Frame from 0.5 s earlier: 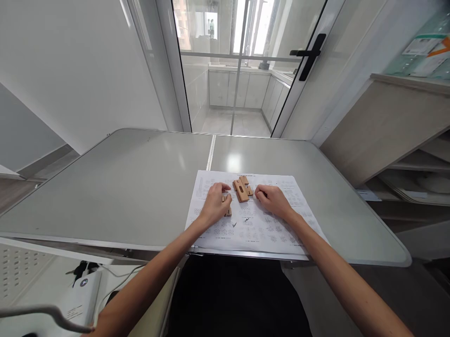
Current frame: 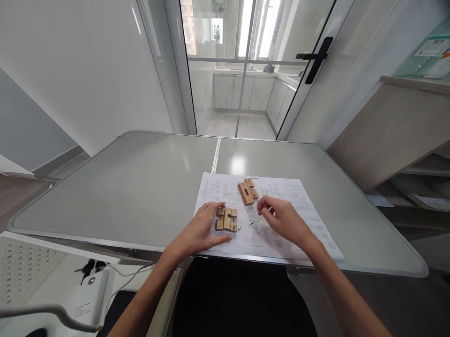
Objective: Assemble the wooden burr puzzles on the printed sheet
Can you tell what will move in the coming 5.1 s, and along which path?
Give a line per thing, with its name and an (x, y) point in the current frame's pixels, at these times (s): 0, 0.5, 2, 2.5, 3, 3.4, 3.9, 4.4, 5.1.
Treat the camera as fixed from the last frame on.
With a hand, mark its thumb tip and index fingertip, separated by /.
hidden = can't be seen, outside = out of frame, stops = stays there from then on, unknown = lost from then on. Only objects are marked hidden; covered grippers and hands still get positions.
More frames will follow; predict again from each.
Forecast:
light wooden block burr puzzle: (226, 219) (225, 222) (225, 255) (220, 259) (220, 243) (220, 230) (219, 229) (214, 223) (218, 223)
left hand: (230, 238)/(227, 206) (224, 233)/(221, 206) (225, 277)/(232, 215) (226, 278)/(233, 217) (225, 259)/(230, 217) (213, 230)/(228, 227) (215, 223)/(221, 233) (205, 212)/(210, 226) (210, 215)/(219, 216)
right hand: (264, 210)/(261, 214) (234, 233)/(234, 211) (236, 256)/(206, 254) (227, 256)/(213, 266) (226, 254)/(204, 239) (218, 241)/(210, 214) (214, 236)/(207, 215) (223, 236)/(220, 211) (232, 231)/(230, 213)

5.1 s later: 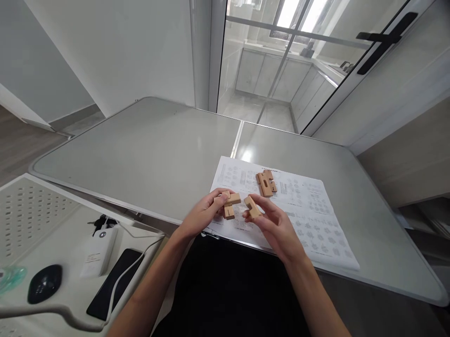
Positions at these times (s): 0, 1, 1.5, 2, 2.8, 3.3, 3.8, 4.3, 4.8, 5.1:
light wooden block burr puzzle: (235, 204) (236, 206) (235, 205) (238, 206) (239, 217) (299, 191) (324, 192) (327, 188) stops
left hand: (229, 194)/(236, 198) (229, 199)/(233, 189) (243, 221)/(237, 191) (243, 222)/(240, 195) (242, 237)/(244, 202) (240, 217)/(240, 195) (237, 210)/(238, 200) (237, 207)/(238, 203) stops
right hand: (252, 215)/(249, 196) (248, 209)/(237, 202) (243, 204)/(233, 201) (239, 209)/(230, 205) (248, 208)/(250, 232) (309, 190)/(297, 202) (328, 192)/(317, 201) (269, 213)/(265, 218) (268, 211)/(265, 205) (253, 197)/(262, 178)

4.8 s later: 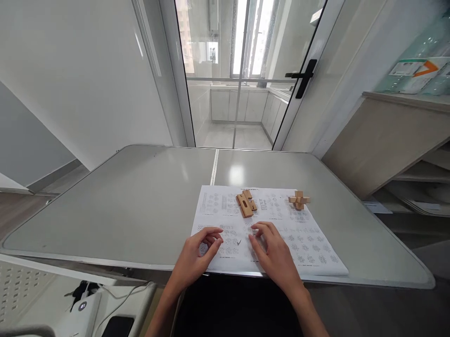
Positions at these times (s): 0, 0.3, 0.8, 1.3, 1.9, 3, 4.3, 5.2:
flat brown wooden piece with oval slot: (244, 205) (244, 205) (237, 212) (227, 242) (236, 230) (240, 228) (247, 223) (245, 221)
flat brown notched wooden piece: (250, 200) (250, 200) (240, 205) (222, 232) (221, 233) (225, 232) (233, 230) (232, 225)
flat brown wooden piece with T-shaped notch: hidden hidden hidden (244, 247) (253, 250) stops
left hand: (221, 240)/(223, 234) (221, 240)/(223, 235) (221, 239)/(222, 234) (220, 237)/(220, 232) (218, 236)/(221, 227) (222, 232)/(222, 232) (234, 228)/(231, 229) (229, 224)/(227, 226)
right hand: (252, 235)/(250, 230) (238, 223)/(242, 203) (231, 234)/(231, 210) (234, 251)/(229, 250) (244, 236)/(242, 236) (244, 235)/(243, 227) (251, 229)/(242, 221) (243, 243)/(243, 211)

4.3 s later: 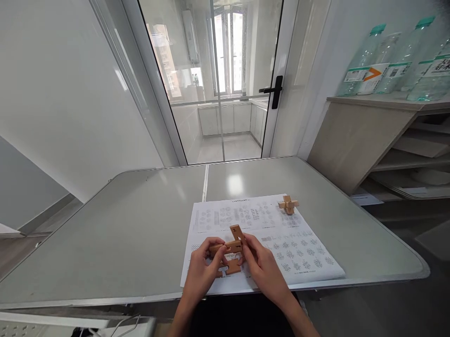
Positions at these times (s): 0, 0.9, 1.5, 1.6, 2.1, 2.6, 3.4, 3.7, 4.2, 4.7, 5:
flat brown wooden piece with oval slot: (239, 238) (235, 237) (237, 235) (237, 235) (233, 236) (235, 236) (227, 241) (226, 242) (221, 240) (214, 235) (215, 236)
flat brown notched wooden piece: (226, 247) (225, 242) (229, 243) (229, 243) (228, 246) (232, 247) (238, 243) (238, 245) (226, 234) (217, 228) (219, 229)
flat brown wooden piece with T-shaped notch: (229, 267) (229, 267) (229, 267) (229, 267) (229, 267) (229, 267) (229, 267) (229, 267) (229, 267) (223, 276) (222, 278)
left hand: (227, 245)/(225, 246) (222, 242)/(221, 244) (226, 248)/(231, 241) (226, 248)/(230, 241) (228, 249)/(231, 242) (231, 252)/(233, 243) (233, 252)/(233, 260) (232, 254)/(235, 259) (221, 242)/(225, 251) (213, 238)/(219, 245) (215, 239)/(220, 247)
right hand: (243, 244)/(235, 236) (236, 260)/(233, 227) (242, 254)/(236, 226) (242, 254)/(237, 226) (242, 256)/(233, 227) (245, 254)/(235, 227) (236, 263)/(227, 234) (235, 263)/(225, 235) (243, 253)/(244, 238) (227, 283)/(229, 273) (228, 281)/(230, 279)

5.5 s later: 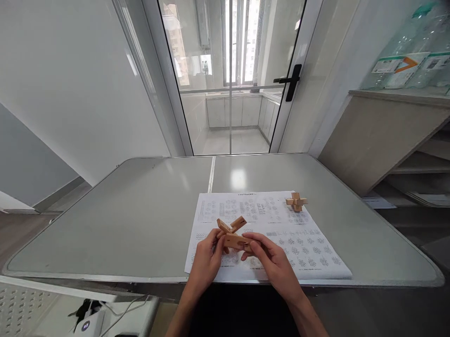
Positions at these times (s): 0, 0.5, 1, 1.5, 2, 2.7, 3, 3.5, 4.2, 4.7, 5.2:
flat brown wooden piece with oval slot: (225, 227) (231, 234) (234, 241) (237, 241) (238, 240) (239, 241) (239, 245) (241, 241) (244, 240) (277, 226) (307, 217)
flat brown notched wooden piece: (236, 226) (237, 231) (246, 236) (247, 237) (249, 239) (249, 240) (248, 243) (250, 240) (250, 237) (276, 228) (306, 220)
flat brown wooden piece with T-shaped notch: (238, 242) (250, 230) (237, 239) (239, 239) (238, 240) (238, 242) (238, 244) (240, 246) (243, 242) (271, 231) (303, 224)
left hand: (226, 235)/(228, 241) (229, 238)/(233, 242) (232, 244)/(236, 250) (233, 244)/(239, 247) (233, 246)/(239, 248) (233, 246)/(239, 245) (231, 249)/(235, 224) (234, 249)/(243, 233) (234, 251)/(243, 232) (238, 250)/(240, 234) (237, 250)/(241, 243)
right hand: (251, 241)/(241, 238) (258, 243)/(246, 249) (243, 246)/(233, 259) (244, 248)/(238, 267) (243, 250)/(242, 275) (241, 251)/(239, 276) (239, 253)/(239, 280) (246, 249)/(244, 277) (251, 248)/(246, 266) (283, 234)/(277, 250) (309, 221)/(305, 234)

